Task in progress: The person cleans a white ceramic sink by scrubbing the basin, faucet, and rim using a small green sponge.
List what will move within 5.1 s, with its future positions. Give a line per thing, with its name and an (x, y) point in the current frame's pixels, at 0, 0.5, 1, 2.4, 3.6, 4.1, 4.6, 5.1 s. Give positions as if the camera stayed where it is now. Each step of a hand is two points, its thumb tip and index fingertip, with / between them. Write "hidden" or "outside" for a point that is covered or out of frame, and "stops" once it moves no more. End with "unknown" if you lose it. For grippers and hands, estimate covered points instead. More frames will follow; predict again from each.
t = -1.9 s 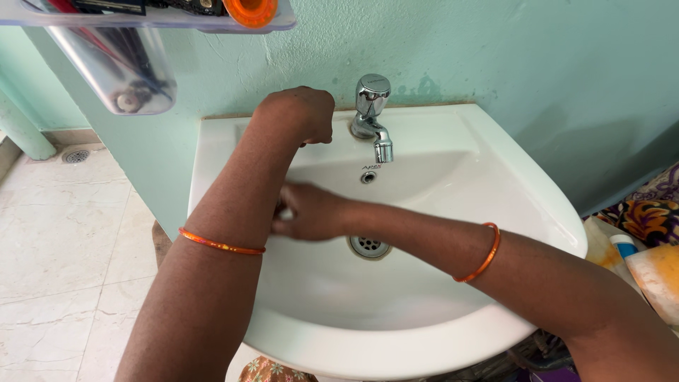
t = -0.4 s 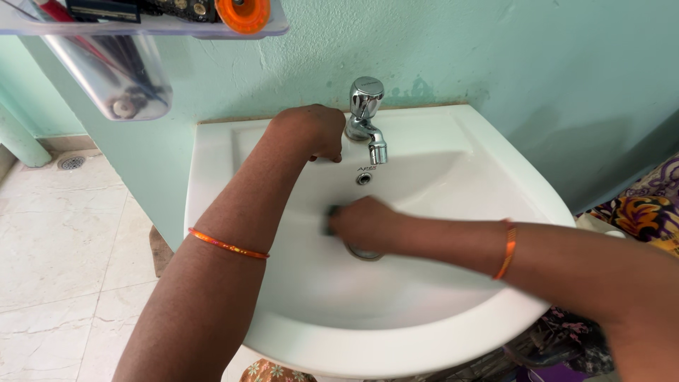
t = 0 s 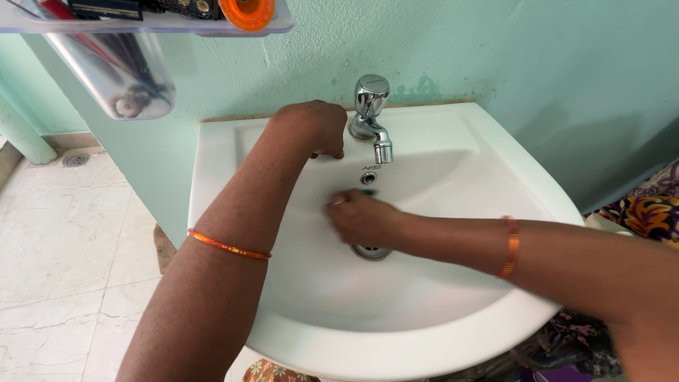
small green scrub sponge: (361, 197) (364, 172) (392, 200) (490, 221) (322, 226) (365, 216) (370, 206) (410, 172)
left hand: (335, 157)/(324, 149) (329, 161)/(320, 160) (323, 157)/(321, 157) (325, 161)/(319, 158) (369, 138)/(338, 99) (379, 106)/(367, 77) (388, 107)/(356, 92) (371, 110)/(380, 76)
right hand: (355, 219)/(354, 214) (382, 191)/(375, 181) (412, 203)/(411, 204) (501, 205)/(496, 209) (344, 236)/(340, 228) (361, 214)/(360, 206) (367, 207)/(364, 199) (417, 159)/(397, 165)

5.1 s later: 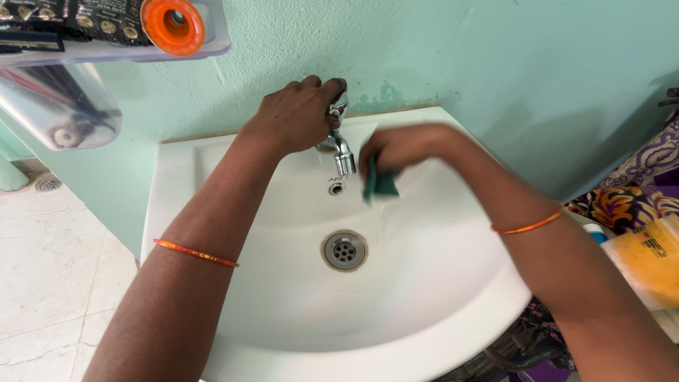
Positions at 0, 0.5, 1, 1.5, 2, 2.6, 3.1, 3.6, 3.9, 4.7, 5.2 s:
small green scrub sponge: (379, 183) (361, 144) (382, 170) (353, 142) (314, 166) (245, 164) (254, 189) (243, 196) (262, 210) (302, 222) (377, 202)
left hand: (332, 123)/(338, 87) (319, 125)/(340, 81) (279, 127)/(290, 125) (290, 150)/(295, 149) (281, 178)/(302, 158) (232, 150)/(236, 144) (271, 174)/(255, 177) (257, 198)/(241, 175) (280, 208)/(263, 200) (307, 217)/(299, 216) (308, 207)/(304, 200)
right hand: (384, 169)/(365, 175) (370, 155)/(355, 146) (378, 147)/(387, 143) (375, 142)/(357, 135) (360, 168)/(342, 154) (363, 161)/(351, 147) (362, 165)/(356, 155) (363, 173)/(367, 170) (362, 178)/(369, 177) (351, 242)/(307, 221) (381, 220)/(380, 199)

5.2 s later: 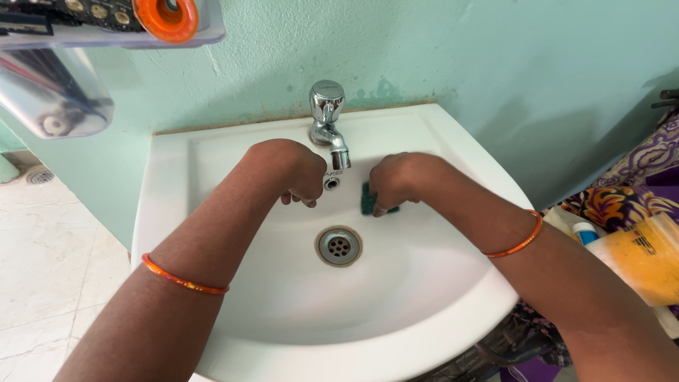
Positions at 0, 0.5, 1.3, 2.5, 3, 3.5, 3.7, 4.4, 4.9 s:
small green scrub sponge: (376, 199) (353, 217) (327, 191) hidden (391, 240) (313, 230) (266, 240) (263, 235) (271, 240)
left hand: (307, 203)/(302, 197) (303, 204)/(301, 202) (297, 189)/(293, 190) (309, 199)/(293, 199) (312, 196)/(301, 191) (306, 194)/(298, 190) (315, 216)/(310, 193) (411, 280)/(425, 222) (402, 264)/(423, 198)
right hand: (379, 217)/(378, 197) (361, 225)/(345, 211) (347, 191)/(342, 185) (433, 160)/(433, 148) (386, 239)/(386, 222) (332, 234)/(330, 233) (276, 241)/(265, 231) (279, 258)/(279, 239) (286, 243)/(282, 239)

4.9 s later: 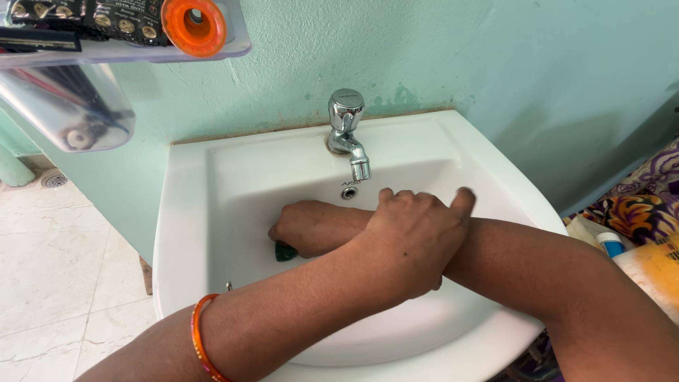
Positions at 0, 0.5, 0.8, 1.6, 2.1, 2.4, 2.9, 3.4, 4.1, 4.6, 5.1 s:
small green scrub sponge: (285, 249) (284, 251) (283, 248) (434, 309) (338, 253) (348, 244) (344, 222) (309, 236) (376, 143) (401, 126) (416, 130)
left hand: (425, 278)/(447, 210) (436, 283)/(479, 212) (455, 311)/(495, 191) (371, 141)/(360, 111) (345, 123)/(357, 96) (362, 118)/(338, 99) (354, 120)/(353, 94) (330, 125)/(345, 100) (319, 177)/(307, 161) (313, 181)/(316, 146) (317, 187)/(308, 159)
right hand: (300, 253)/(297, 248) (294, 243)/(300, 246) (292, 267)/(297, 248) (458, 305)/(427, 299) (356, 252)/(349, 242) (341, 232)/(336, 230) (350, 218)/(335, 213) (323, 241)/(314, 235) (386, 146)/(369, 135) (417, 142)/(412, 136) (417, 138)/(432, 141)

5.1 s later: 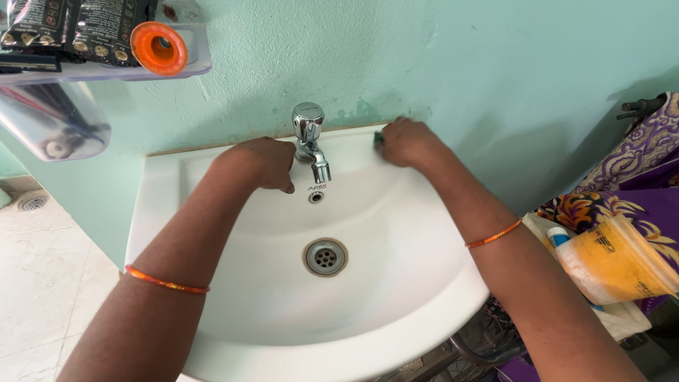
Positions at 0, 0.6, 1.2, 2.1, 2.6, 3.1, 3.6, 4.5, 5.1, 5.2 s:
small green scrub sponge: (380, 140) (303, 187) (294, 168) (254, 172) (243, 198) (245, 203) (268, 229) (425, 199) (431, 176) (454, 208)
left hand: (291, 193)/(282, 169) (306, 186)/(310, 185) (292, 174)/(280, 174) (247, 161)/(244, 150) (236, 173)/(239, 179) (263, 189)/(245, 196) (274, 187)/(262, 183) (285, 198)/(264, 191) stops
right hand: (380, 147)/(395, 149) (330, 160)/(321, 153) (343, 154)/(337, 135) (341, 157)/(330, 145) (340, 197)/(338, 201) (280, 233)/(250, 224) (286, 250)/(254, 245) (443, 198)/(434, 203) (452, 183)/(426, 176) (480, 215)/(452, 211)

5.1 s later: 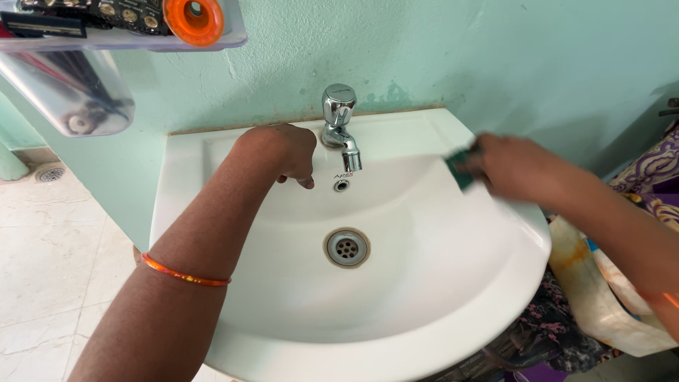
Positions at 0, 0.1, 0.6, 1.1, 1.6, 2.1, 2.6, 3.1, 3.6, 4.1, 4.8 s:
small green scrub sponge: (463, 169) (486, 204) (362, 356) (241, 232) (267, 246) (289, 258) (454, 259) (436, 291) (369, 139) (374, 148) (320, 170)
left hand: (307, 188)/(290, 175) (306, 190)/(287, 176) (308, 180)/(278, 173) (314, 168)/(286, 164) (318, 175)/(286, 172) (315, 177)/(285, 174) (318, 179)/(287, 176) (309, 180)/(288, 175) (310, 181)/(285, 174) (311, 175)/(286, 171) (317, 193)/(306, 179)
right hand: (485, 178)/(457, 169) (517, 213)/(484, 207) (353, 366)/(355, 344) (235, 214)/(247, 209) (340, 233)/(342, 234) (298, 259)/(287, 248) (431, 260)/(428, 263) (446, 290)/(425, 289) (380, 159)/(364, 142) (384, 182)/(377, 156) (356, 168)/(352, 143)

